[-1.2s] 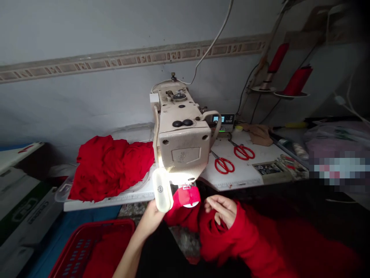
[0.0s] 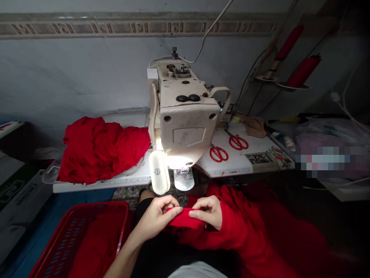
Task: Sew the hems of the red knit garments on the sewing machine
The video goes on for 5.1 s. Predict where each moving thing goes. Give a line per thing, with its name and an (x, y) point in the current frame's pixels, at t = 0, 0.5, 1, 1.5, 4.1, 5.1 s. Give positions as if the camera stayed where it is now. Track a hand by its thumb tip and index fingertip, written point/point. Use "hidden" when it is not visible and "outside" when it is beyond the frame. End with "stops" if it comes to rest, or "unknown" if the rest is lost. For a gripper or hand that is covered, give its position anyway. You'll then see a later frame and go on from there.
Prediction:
red knit garment: (185, 222) (185, 209) (185, 196) (187, 189) hidden hidden
red knit garment: hidden hidden hidden hidden (165, 224) (183, 221)
left hand: (181, 208)/(179, 211) (175, 193)/(179, 197) (174, 176)/(171, 179) (175, 171)/(172, 171) (168, 238)/(166, 238) (184, 212)/(179, 219)
right hand: (188, 212)/(190, 217) (194, 194)/(193, 200) (197, 177)/(196, 184) (199, 173)/(198, 180) unknown

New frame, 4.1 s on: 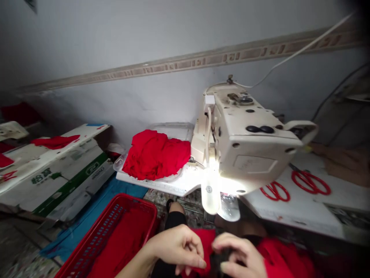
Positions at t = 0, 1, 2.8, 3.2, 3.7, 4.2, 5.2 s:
red knit garment: (202, 249) (222, 257) (223, 225) (209, 214) (231, 276) (227, 253) (232, 224)
left hand: (206, 268)/(201, 266) (226, 247)/(218, 252) (211, 201)/(212, 204) (201, 203)/(199, 207) (238, 272)/(237, 260) (219, 233)/(219, 224) (217, 194)/(216, 193)

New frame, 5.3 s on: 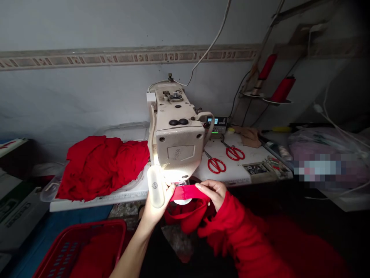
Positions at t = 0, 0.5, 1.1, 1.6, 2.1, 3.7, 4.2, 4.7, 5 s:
red knit garment: (186, 205) (181, 208) (182, 246) (187, 238) (178, 239) (188, 203) (173, 205) (188, 215) (190, 244)
left hand: (173, 184)/(173, 184) (163, 199)/(162, 206) (178, 239)/(177, 249) (155, 218)/(158, 204) (182, 238)/(175, 253) unknown
right hand: (197, 183)/(198, 191) (201, 192)/(200, 193) (170, 244)/(172, 235) (193, 224)/(198, 233) (179, 251)/(176, 233) (198, 184)/(198, 189) (195, 205)/(195, 211) (184, 222)/(183, 222) (189, 261)/(201, 264)

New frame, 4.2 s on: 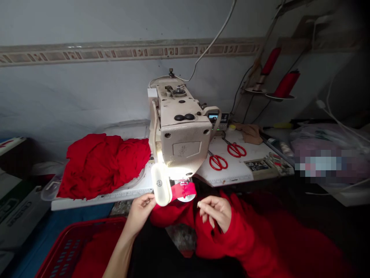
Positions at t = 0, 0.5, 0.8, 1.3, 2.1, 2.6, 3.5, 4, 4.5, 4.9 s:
red knit garment: (176, 202) (191, 212) (194, 241) (189, 229) (189, 204) (191, 200) hidden hidden hidden hidden
red knit garment: hidden hidden hidden hidden hidden hidden hidden (82, 169) (82, 172) (161, 246)
left hand: (159, 198)/(159, 199) (183, 219)/(180, 227) (200, 242)/(200, 232) (179, 217)/(182, 209) (177, 187)/(174, 188) (177, 183)/(175, 181) (124, 182)/(127, 185) (93, 170)/(91, 174) (72, 188)/(71, 191) (158, 208)/(157, 213)
right hand: (199, 202)/(199, 208) (188, 219)/(187, 219) (193, 258)/(206, 260) (196, 210)/(199, 219) (200, 184)/(201, 192) (202, 181)/(203, 188) unknown

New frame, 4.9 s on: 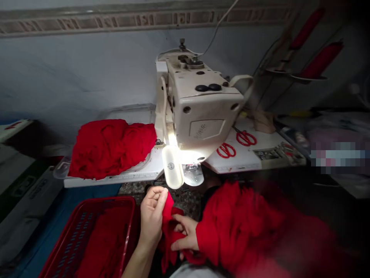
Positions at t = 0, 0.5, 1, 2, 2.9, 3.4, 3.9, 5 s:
red knit garment: (169, 224) (188, 202) (199, 222) (193, 209) (195, 201) (198, 189) (197, 188) (197, 233)
left hand: (167, 190)/(165, 195) (179, 194)/(179, 190) (201, 220)/(192, 225) (186, 193)/(188, 197) (184, 186)/(187, 190) (185, 169)/(183, 171) (182, 174)/(183, 173) (196, 216)/(196, 213)
right hand: (170, 252)/(166, 216) (200, 201)/(191, 193) (200, 215)/(201, 213) (207, 192)/(208, 202) (209, 180)/(208, 190) (212, 169)/(207, 174) (212, 171)/(211, 177) (189, 231)/(203, 236)

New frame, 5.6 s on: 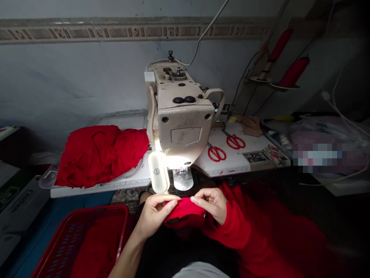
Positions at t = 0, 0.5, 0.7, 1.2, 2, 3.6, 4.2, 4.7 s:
red knit garment: (185, 211) (185, 202) (186, 196) (189, 189) (177, 207) (183, 214) (185, 202) (190, 188)
left hand: (176, 200)/(181, 198) (175, 187)/(176, 193) (174, 177)/(171, 181) (175, 171)/(174, 171) (175, 219)/(176, 223) (174, 205)/(176, 199) (174, 185)/(173, 192) unknown
right hand: (191, 197)/(193, 205) (195, 184)/(196, 192) (196, 176)/(198, 184) (199, 172)/(199, 178) (176, 214)/(175, 216) (190, 200)/(191, 207) (196, 183)/(196, 192) (203, 169)/(202, 176)

